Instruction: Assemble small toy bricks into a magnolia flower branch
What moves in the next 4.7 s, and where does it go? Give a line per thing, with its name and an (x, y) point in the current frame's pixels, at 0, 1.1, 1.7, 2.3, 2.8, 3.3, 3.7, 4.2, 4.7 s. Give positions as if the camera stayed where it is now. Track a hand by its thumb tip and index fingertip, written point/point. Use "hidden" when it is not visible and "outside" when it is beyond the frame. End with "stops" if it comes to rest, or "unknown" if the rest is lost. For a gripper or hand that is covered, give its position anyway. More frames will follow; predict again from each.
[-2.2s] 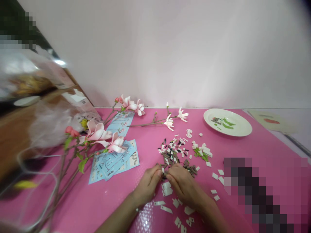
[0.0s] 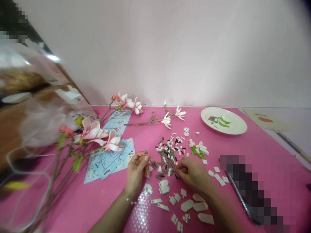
brown toy brick stem: (151, 161) (152, 162) (153, 162) (153, 162) (155, 164) (156, 164) (157, 163) (158, 164) (159, 166)
small dark connector brick: hidden hidden hidden hidden hidden (178, 156) (166, 163) (165, 165) (165, 166)
left hand: (148, 156)/(146, 155) (151, 158)/(148, 158) (151, 158)/(146, 159) (152, 159)/(149, 160) (158, 163)/(154, 163) (159, 165)/(156, 160) (156, 162)/(154, 163) (159, 165)/(155, 164) (160, 167)/(156, 166)
right hand: (180, 169)/(180, 174) (171, 168)/(168, 168) (174, 161)/(171, 160) (180, 159)/(177, 157) (179, 160)/(178, 162) (178, 156)/(178, 162) (169, 164)/(167, 163) (169, 162)/(168, 167) (168, 163)/(168, 168)

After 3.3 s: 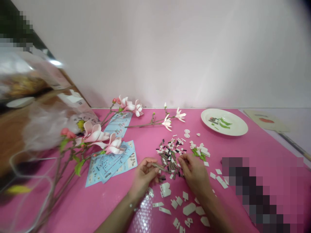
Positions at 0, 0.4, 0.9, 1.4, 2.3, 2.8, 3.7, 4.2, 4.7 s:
small dark connector brick: (179, 159) (167, 165) (166, 167) (165, 169) stops
left hand: (159, 167)/(156, 163) (157, 165)/(155, 165) (159, 167)/(156, 166) (161, 170)/(157, 168) (163, 172)/(160, 170) (163, 172)/(159, 170) (160, 170)/(162, 169) stops
right hand: (179, 158)/(179, 164) (169, 166)/(168, 165) (170, 164)/(169, 169) (169, 165)/(169, 171) (168, 167)/(169, 172) (168, 168)/(168, 172) (169, 168)/(169, 172) (169, 169)/(171, 171) (168, 169)/(167, 171)

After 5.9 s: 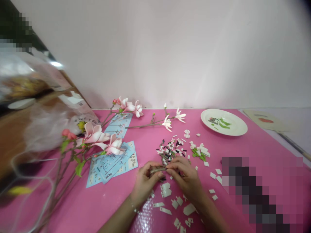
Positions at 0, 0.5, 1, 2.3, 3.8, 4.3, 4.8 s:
left hand: (162, 171)/(161, 168) (161, 171)/(162, 170) (158, 168)/(162, 179) (154, 162)/(154, 171) (159, 165)/(157, 170) stops
right hand: (169, 167)/(167, 169) (170, 166)/(171, 171) (171, 165)/(171, 170) (189, 155)/(187, 157) (179, 165)/(177, 165) (177, 163)/(176, 167) (172, 166)/(171, 165)

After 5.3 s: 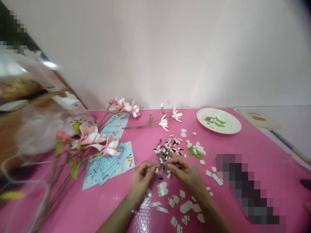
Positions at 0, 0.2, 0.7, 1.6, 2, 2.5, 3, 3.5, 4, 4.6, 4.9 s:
left hand: (155, 165)/(156, 170) (156, 166)/(157, 170) (158, 169)/(159, 171) (158, 168)/(161, 170) (157, 168)/(160, 171) (157, 169)/(160, 170) (158, 168)/(160, 169) (159, 171)/(161, 169) (158, 169)/(161, 170) (159, 170)/(161, 171) (155, 166)/(159, 172)

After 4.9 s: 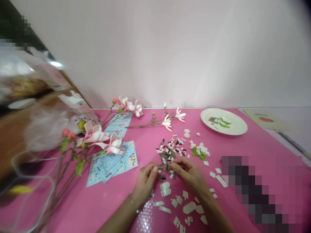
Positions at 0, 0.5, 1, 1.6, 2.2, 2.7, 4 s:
brown toy brick stem: (162, 167) (162, 167) (163, 168) (162, 171) (165, 171) (164, 171) (166, 175)
left hand: (158, 166)/(162, 172) (158, 167)/(160, 177) (159, 168)/(161, 178) (154, 166)/(154, 182) (160, 170)/(167, 179) (159, 170)/(161, 183) (169, 183)/(165, 180)
right hand: (171, 163)/(171, 166) (171, 163)/(171, 169) (170, 164)/(171, 168) (172, 167)/(176, 179) (174, 165)/(173, 176) (173, 167)/(170, 177) (172, 166)/(169, 171)

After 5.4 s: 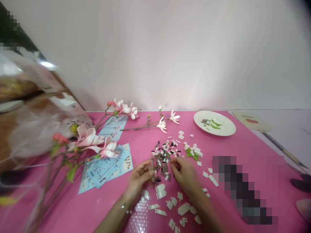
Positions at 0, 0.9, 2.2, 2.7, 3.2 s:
right hand: (173, 163)/(170, 165) (172, 163)/(169, 166) (175, 161)/(175, 165) (175, 157)/(174, 163) (172, 161)/(169, 167)

